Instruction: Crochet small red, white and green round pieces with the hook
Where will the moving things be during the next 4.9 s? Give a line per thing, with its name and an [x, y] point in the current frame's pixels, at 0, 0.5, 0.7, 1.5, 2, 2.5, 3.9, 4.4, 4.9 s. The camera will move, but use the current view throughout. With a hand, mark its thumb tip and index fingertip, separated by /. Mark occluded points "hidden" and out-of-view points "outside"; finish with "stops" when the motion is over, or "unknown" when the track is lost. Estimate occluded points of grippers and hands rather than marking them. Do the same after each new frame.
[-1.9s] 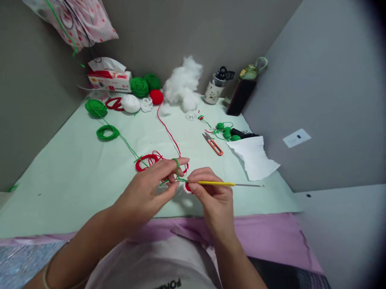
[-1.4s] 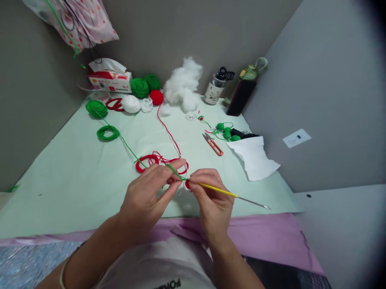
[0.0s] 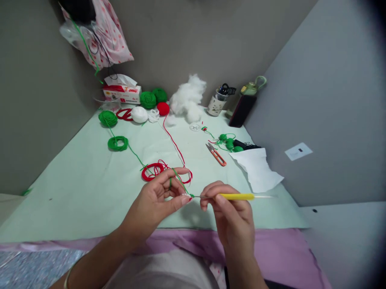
yellow-handled crochet hook: [234, 197] [221, 209] [216, 226] [225, 192] [228, 189] [235, 216] [236, 197] [237, 211] [231, 167]
small red, white and green crochet round: [188, 198] [190, 195] [187, 197] [190, 199] [189, 198] [188, 196] [190, 201] [191, 180] [195, 159]
green working yarn: [178, 178] [180, 177] [183, 182] [182, 181] [182, 181] [180, 181] [183, 184] [183, 170] [187, 151]
left hand: [192, 194]/[189, 172] [196, 193]/[192, 172] [193, 189]/[194, 174] [192, 192]/[193, 176] [189, 191]/[191, 179] [189, 191]/[190, 178] [191, 193]/[191, 177] [193, 178]/[192, 166] [197, 158]/[193, 148]
right hand: [215, 194]/[207, 197] [198, 197]/[191, 190] [196, 202]/[190, 192] [209, 189]/[201, 190] [213, 186]/[206, 191] [206, 204]/[196, 203] [218, 196]/[209, 199] [211, 195]/[201, 190] [208, 163]/[201, 158]

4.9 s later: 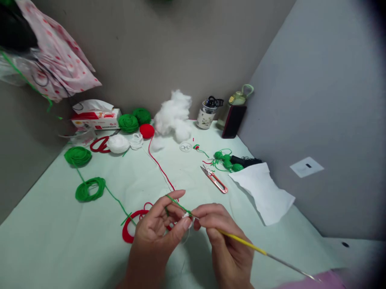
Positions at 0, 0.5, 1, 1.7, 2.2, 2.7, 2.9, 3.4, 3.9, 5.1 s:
yellow-handled crochet hook: [241, 241] [226, 216] [245, 249] outside outside outside outside [239, 279] [232, 269] outside
small red, white and green crochet round: [188, 220] [197, 230] [206, 278] [190, 257] [182, 261] [182, 281] [186, 287] [172, 273] [181, 287] outside
green working yarn: [176, 202] [181, 205] [188, 228] [177, 228] [167, 230] [168, 254] [174, 251] [169, 248] [173, 254] [177, 262]
left hand: [191, 214]/[183, 194] [176, 207]/[186, 194] [193, 252]/[205, 225] [190, 253]/[190, 217] [185, 259]/[180, 210] [186, 278]/[183, 240] [192, 283]/[189, 236] [181, 265]/[184, 237] [181, 273]/[188, 246] outside/[191, 256]
right hand: [206, 227]/[194, 227] [209, 218]/[200, 222] [224, 253]/[212, 263] [206, 266]/[189, 266] [184, 276]/[167, 282] [221, 286]/outside [200, 275]/[189, 282] [210, 269]/[197, 272] [211, 265]/[200, 267] [226, 284]/outside

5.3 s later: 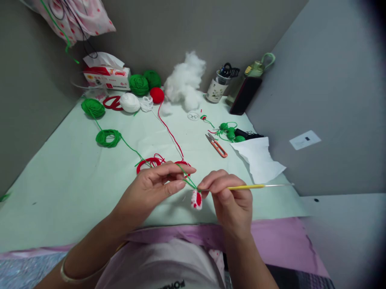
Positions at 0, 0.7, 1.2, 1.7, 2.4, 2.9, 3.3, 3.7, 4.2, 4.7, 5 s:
yellow-handled crochet hook: [242, 187] [238, 206] [239, 205] [241, 203] [241, 207] [239, 202] [210, 222] [239, 201] [222, 210] [230, 185] [226, 181]
small red, white and green crochet round: [197, 200] [189, 181] [189, 182] [184, 187] [186, 188] [188, 183] [186, 183] [185, 193] [189, 190] [193, 193] [190, 187]
green working yarn: [185, 173] [176, 165] [181, 166] [183, 170] [178, 172] [176, 172] [177, 168] [178, 172] [180, 172] [185, 174] [182, 172]
left hand: [187, 181]/[195, 171] [184, 170]/[183, 162] [187, 181]/[192, 161] [193, 191]/[195, 168] [184, 178]/[192, 175] [185, 183]/[189, 173] [187, 185]/[184, 162] [186, 183]/[189, 165] [194, 186]/[193, 165] [196, 186]/[197, 168] [197, 188]/[195, 168]
right hand: [219, 188]/[210, 191] [205, 189]/[196, 189] [204, 189]/[196, 188] [207, 192]/[197, 192] [205, 194]/[195, 193] [205, 189]/[196, 188] [193, 193]/[183, 184] [211, 193]/[203, 191] [195, 192]/[188, 185] [211, 182]/[203, 183] [208, 179]/[200, 180]

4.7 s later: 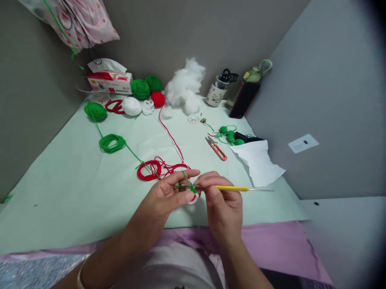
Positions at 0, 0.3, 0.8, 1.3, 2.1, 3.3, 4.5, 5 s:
yellow-handled crochet hook: [229, 188] [225, 184] [227, 184] [233, 179] [228, 210] [219, 205] [217, 213] [221, 220]
small red, white and green crochet round: [192, 195] [190, 189] [188, 190] [187, 194] [194, 195] [182, 187] [185, 185] [189, 186]
green working yarn: [185, 177] [182, 175] [180, 175] [181, 179] [182, 179] [170, 169] [174, 167] [176, 168]
left hand: [195, 188]/[197, 171] [197, 190]/[195, 171] [191, 185]/[193, 171] [186, 185]/[192, 176] [197, 194]/[194, 173] [172, 170]/[178, 166] [188, 183]/[184, 161] [192, 181]/[184, 157]
right hand: [210, 184]/[202, 185] [208, 182]/[200, 182] [210, 180]/[202, 184] [219, 181]/[208, 189] [199, 195]/[191, 188] [193, 190]/[186, 185] [193, 189]/[186, 183] [194, 197]/[189, 186]

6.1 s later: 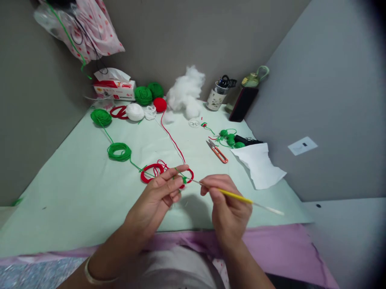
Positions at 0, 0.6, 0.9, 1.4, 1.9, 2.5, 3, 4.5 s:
yellow-handled crochet hook: [233, 195] [221, 181] [228, 181] [240, 215] [232, 184] [230, 226] [233, 207] [235, 189]
small red, white and green crochet round: [182, 182] [191, 190] [188, 193] [188, 191] [197, 197] [189, 191] [184, 193] [187, 194]
green working yarn: [179, 173] [182, 176] [181, 178] [179, 177] [188, 177] [181, 177] stops
left hand: [189, 179]/[190, 168] [190, 184]/[193, 173] [187, 184]/[192, 174] [189, 186]/[190, 174] [184, 180]/[196, 169] [185, 187]/[194, 178] [187, 185]/[190, 172] [188, 188]/[189, 175]
right hand: [205, 187]/[198, 182] [210, 178]/[200, 181] [216, 180]/[205, 184] [205, 202]/[194, 196] [220, 185]/[208, 189] [203, 205]/[192, 197] [205, 195]/[196, 191] [215, 187]/[204, 190]

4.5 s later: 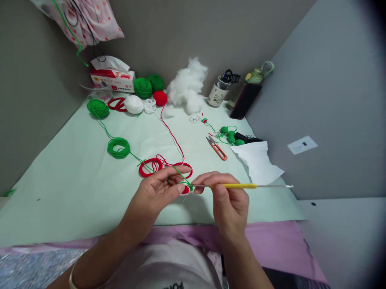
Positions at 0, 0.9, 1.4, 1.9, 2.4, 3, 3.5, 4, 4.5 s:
yellow-handled crochet hook: [236, 185] [233, 189] [233, 197] [223, 182] [226, 195] [202, 249] [180, 202] [183, 201] [172, 194]
small red, white and green crochet round: [187, 189] [190, 190] [180, 185] [190, 189] [189, 191] [184, 199] [177, 184] [177, 181] [167, 175]
green working yarn: [181, 174] [178, 172] [177, 171] [181, 171] [173, 170] [180, 182] [173, 165] [173, 165] [163, 161]
left hand: [187, 184]/[189, 170] [190, 184]/[189, 164] [188, 180]/[189, 166] [190, 184]/[190, 167] [186, 182]/[180, 165] [189, 189]/[187, 177] [183, 173]/[182, 167] [186, 175]/[181, 167] [172, 167]/[169, 161]
right hand: [216, 183]/[204, 186] [212, 184]/[201, 185] [206, 188]/[198, 183] [204, 178]/[198, 178] [202, 184]/[196, 181] [189, 215]/[176, 203] [179, 186]/[174, 162] [189, 172]/[188, 181] [219, 148]/[217, 148]

